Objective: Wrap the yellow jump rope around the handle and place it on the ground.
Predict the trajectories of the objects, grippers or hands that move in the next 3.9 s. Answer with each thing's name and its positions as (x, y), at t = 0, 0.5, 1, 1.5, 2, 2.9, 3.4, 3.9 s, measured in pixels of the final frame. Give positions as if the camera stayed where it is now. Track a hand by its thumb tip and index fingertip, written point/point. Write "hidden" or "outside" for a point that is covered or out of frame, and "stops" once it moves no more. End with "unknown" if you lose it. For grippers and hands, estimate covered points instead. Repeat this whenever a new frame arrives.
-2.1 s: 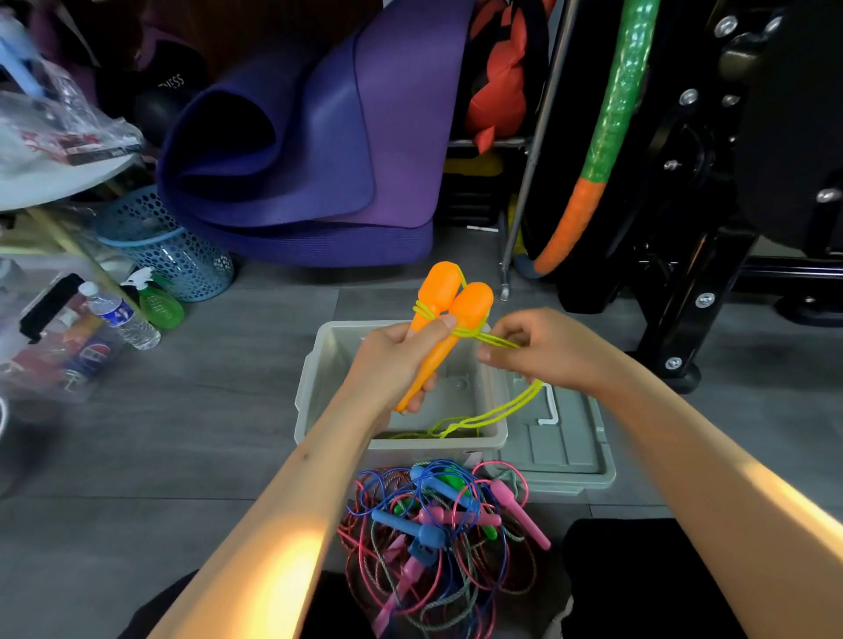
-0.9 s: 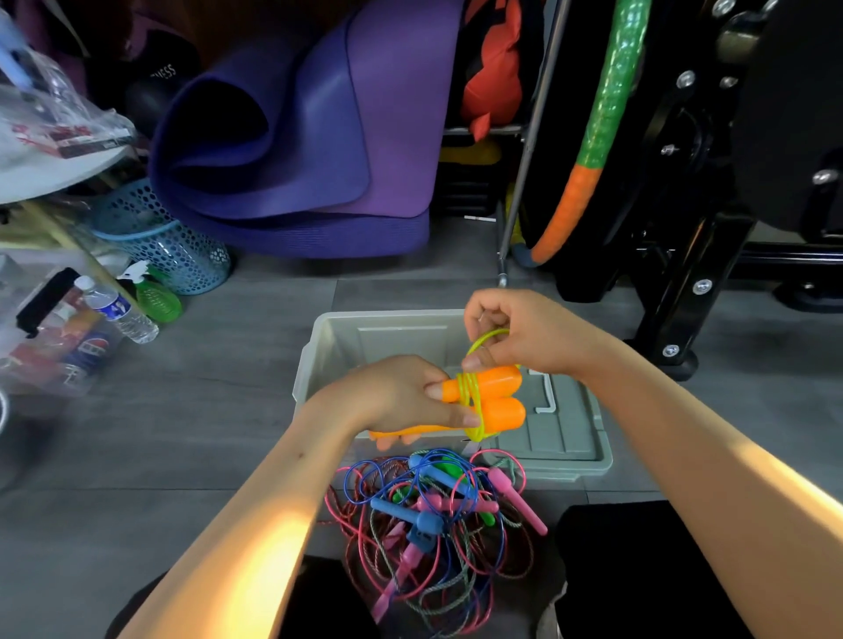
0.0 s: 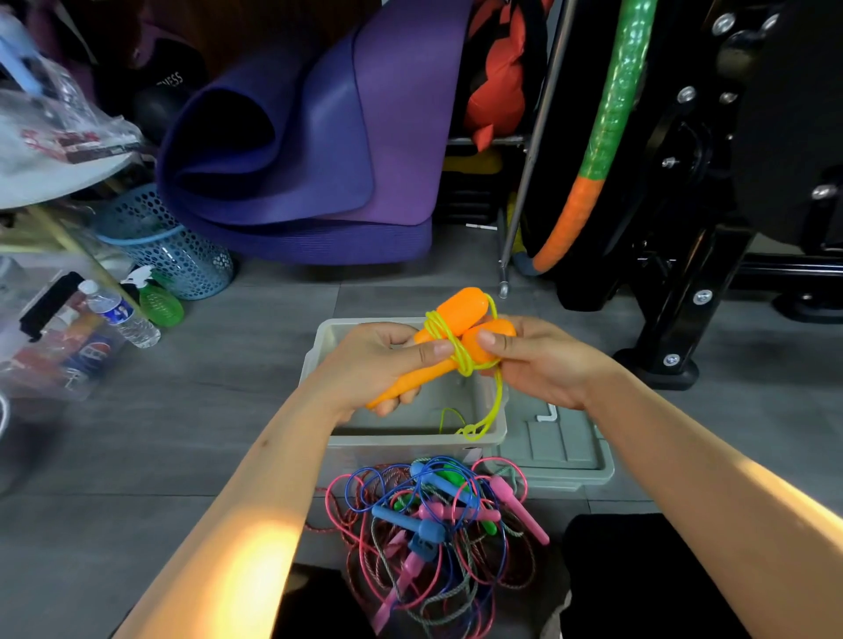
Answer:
yellow jump rope with orange handles: (450, 343) (444, 335) (450, 329) (433, 314) (445, 357) (478, 412) (444, 330) (443, 319)
left hand: (449, 341)/(431, 367) (447, 336)/(429, 360) (444, 363)/(449, 366) (430, 339)/(435, 358) (438, 379)/(433, 398) (452, 435)/(440, 439) (431, 355)/(435, 376) (439, 345)/(439, 366)
right hand: (477, 337)/(444, 338) (462, 330)/(458, 346) (471, 318)/(464, 336) (453, 341)/(447, 361) (457, 339)/(466, 331) (448, 367)/(468, 378) (461, 348)/(445, 343) (447, 330)/(461, 374)

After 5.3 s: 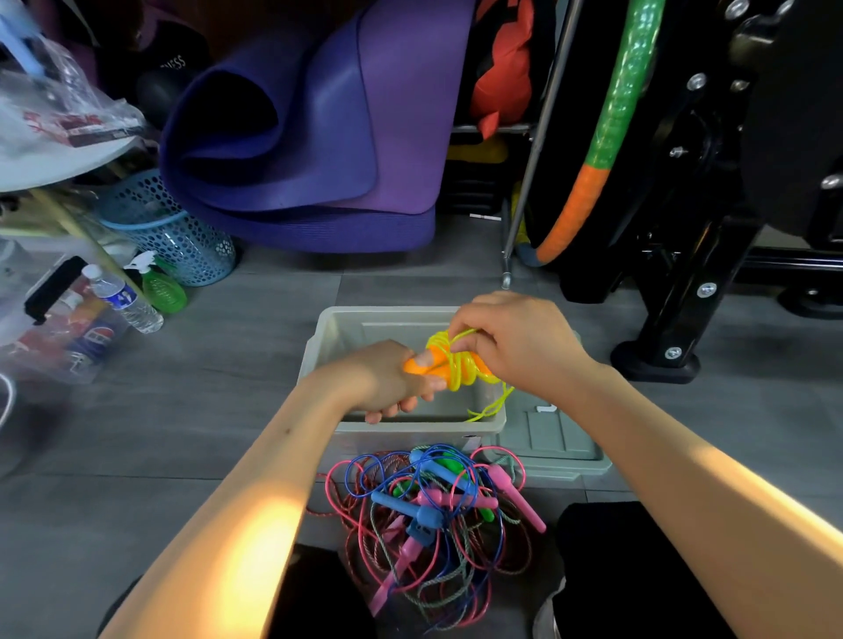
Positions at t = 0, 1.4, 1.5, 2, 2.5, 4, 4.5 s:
yellow jump rope with orange handles: (454, 362) (433, 318) (436, 316) (431, 312) (391, 282) (456, 388) (436, 328)
left hand: (444, 378)/(433, 397) (423, 341)/(426, 361) (428, 337)/(429, 359) (427, 333)/(426, 353) (393, 300)/(397, 322) (436, 405)/(426, 414) (425, 348)/(428, 369)
right hand: (452, 342)/(453, 338) (447, 343)/(439, 333) (442, 342)/(439, 342) (440, 334)/(446, 358) (464, 318)/(452, 343) (443, 334)/(442, 357) (468, 320)/(444, 323)

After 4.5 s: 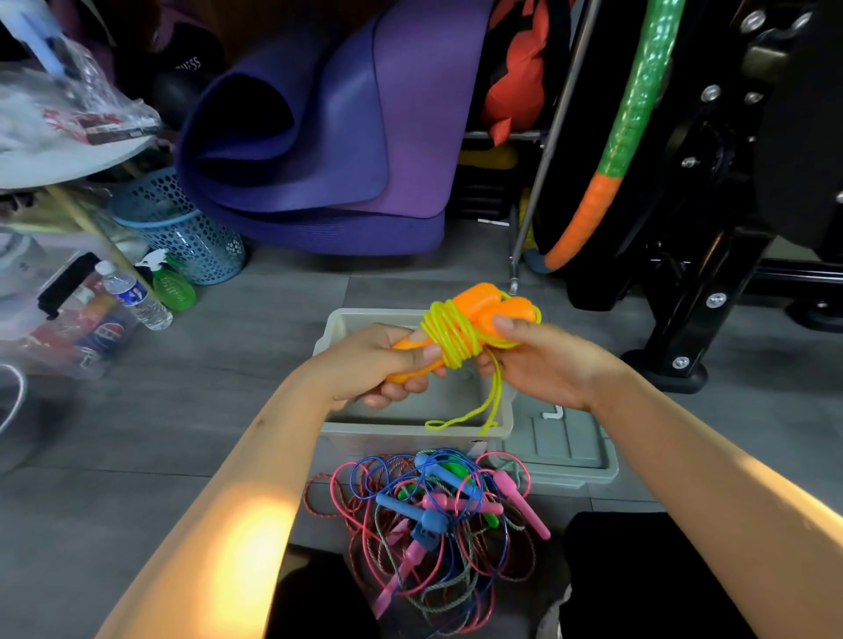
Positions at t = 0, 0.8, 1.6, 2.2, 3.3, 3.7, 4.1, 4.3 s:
yellow jump rope with orange handles: (452, 333) (437, 315) (463, 374) (467, 407) (457, 325) (461, 336) stops
left hand: (441, 352)/(442, 373) (436, 328)/(436, 352) (454, 387)/(439, 406) (452, 422)/(441, 439) (454, 342)/(458, 373) (456, 350)/(459, 380) (457, 350)/(450, 313) (459, 344)/(462, 293)
right hand: (487, 326)/(459, 328) (458, 343)/(457, 356) (454, 346)/(469, 333) (458, 372)/(469, 357) (469, 328)/(440, 349) (468, 343)/(443, 360) (467, 339)/(437, 342) (466, 333)/(442, 347)

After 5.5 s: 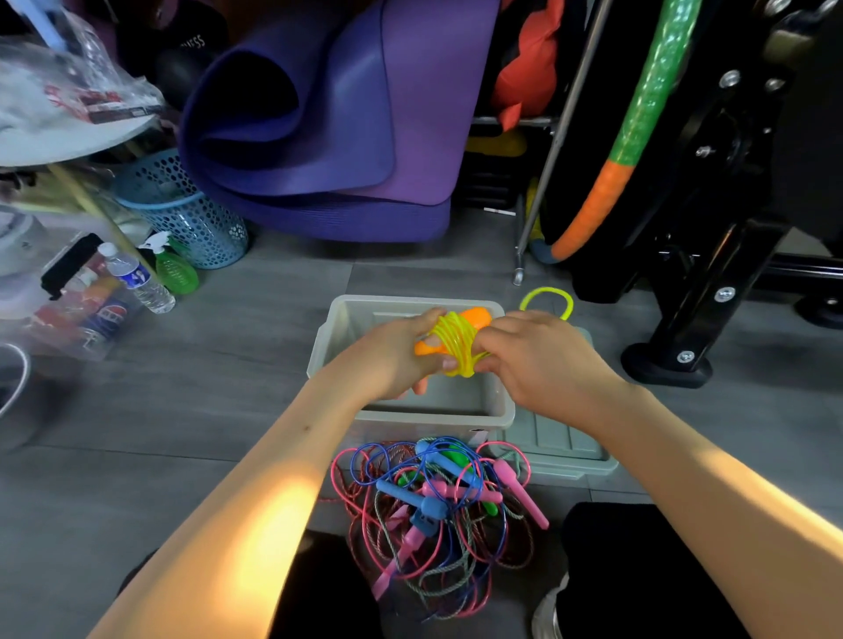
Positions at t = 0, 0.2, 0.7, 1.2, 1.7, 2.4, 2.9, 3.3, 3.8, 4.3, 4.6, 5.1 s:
yellow jump rope with orange handles: (456, 343) (459, 355) (493, 402) (498, 400) (492, 375) (479, 357) (466, 317) (479, 318) (468, 309) (469, 302) (465, 298) (455, 308)
left hand: (452, 354)/(454, 306) (455, 369)/(461, 349) (487, 420)/(493, 397) (491, 416)/(483, 406) (484, 387)/(498, 301) (468, 358)/(482, 310) (461, 317)/(460, 281) (466, 319)/(471, 294) (463, 309)/(456, 284) (464, 292)/(445, 300) (459, 288)/(448, 288) (455, 298)/(443, 300)
right hand: (486, 367)/(491, 362) (481, 364)/(486, 356) (469, 390)/(498, 348) (490, 367)/(484, 355) (488, 332)/(468, 339) (501, 302)/(468, 330) (487, 332)/(480, 358) (494, 340)/(498, 372) (478, 321)/(484, 378) (475, 315)/(470, 353) (470, 324)/(468, 350) (480, 331)/(482, 324)

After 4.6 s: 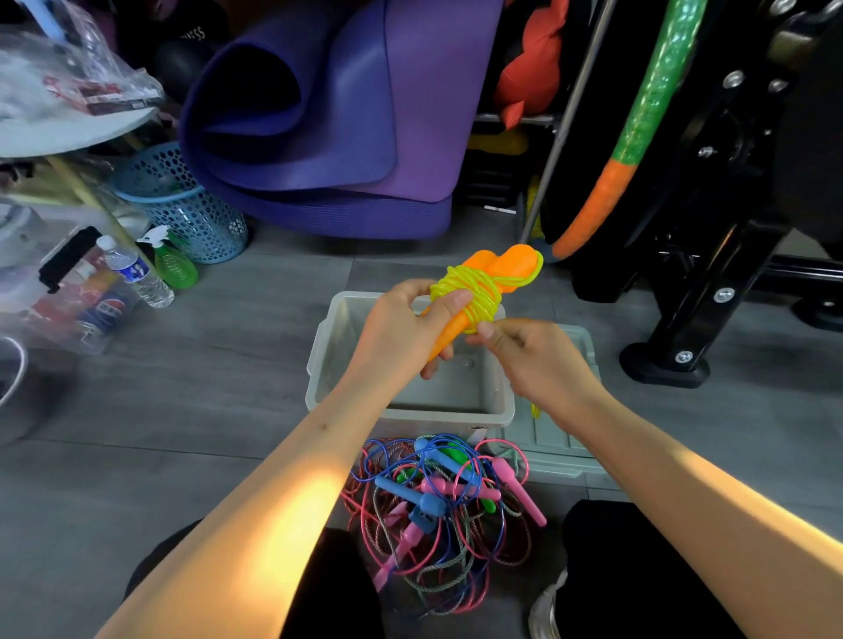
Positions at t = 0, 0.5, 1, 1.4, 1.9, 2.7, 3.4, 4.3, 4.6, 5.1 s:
yellow jump rope with orange handles: (469, 295) (459, 305) (483, 309) (489, 310) (490, 300) (491, 302) (492, 298) (485, 294) (498, 291) (482, 305)
left hand: (463, 285)/(452, 285) (459, 295)/(446, 297) (457, 285)/(465, 318) (461, 282)/(475, 314) (448, 297)/(462, 307) (473, 320)/(465, 319) (477, 316)/(469, 315) (474, 311)/(467, 303) (476, 302)/(475, 302) (456, 307)/(455, 311)
right hand: (474, 321)/(471, 347) (483, 329)/(486, 321) (479, 331)/(503, 299) (482, 313)/(482, 289) (471, 311)/(490, 284) (481, 309)/(492, 297) (484, 303)/(496, 289) (495, 293)/(492, 279) (491, 291)/(500, 287) (461, 313)/(462, 305)

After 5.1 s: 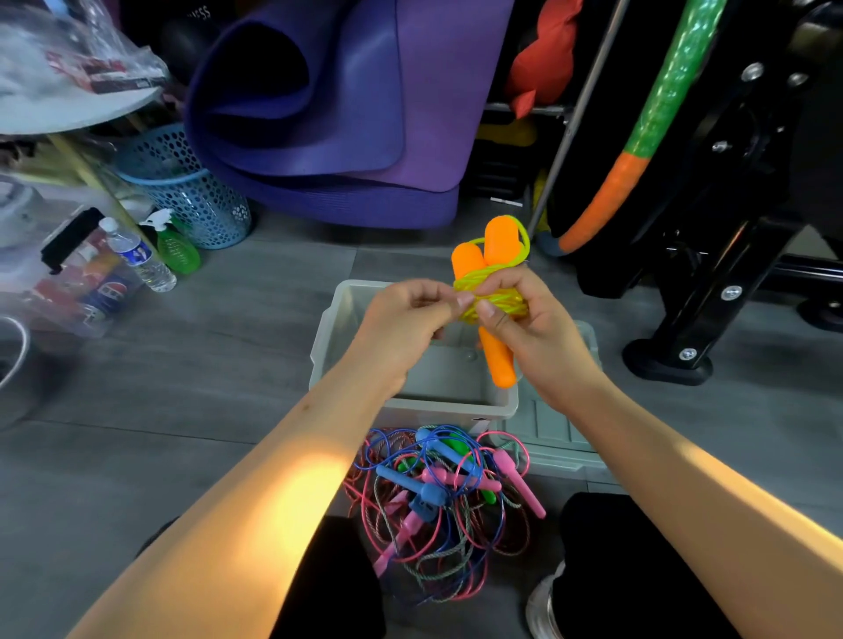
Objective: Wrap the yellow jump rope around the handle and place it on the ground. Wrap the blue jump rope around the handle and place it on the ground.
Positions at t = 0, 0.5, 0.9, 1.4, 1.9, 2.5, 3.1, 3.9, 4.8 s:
yellow jump rope with orange handles: (491, 295) (441, 294) (258, 309) (245, 436) (264, 441) (284, 440) stops
blue jump rope: (412, 485) (412, 485) (412, 485) (412, 485) (412, 485) (407, 484) (407, 473) (430, 234) (425, 294)
left hand: (467, 295)/(466, 299) (405, 274)/(408, 284) (275, 326)/(281, 317) (261, 452)/(255, 445) (283, 467)/(264, 451) (383, 473)/(395, 465) (386, 459)/(389, 456) (447, 245)/(440, 284) (455, 317)/(459, 315)
right hand: (473, 301)/(475, 293) (431, 301)/(433, 258) (278, 327)/(301, 289) (270, 459)/(270, 438) (282, 462)/(288, 444) (406, 488)/(409, 479) (410, 471)/(415, 463) (550, 264)/(557, 298) (488, 330)/(502, 343)

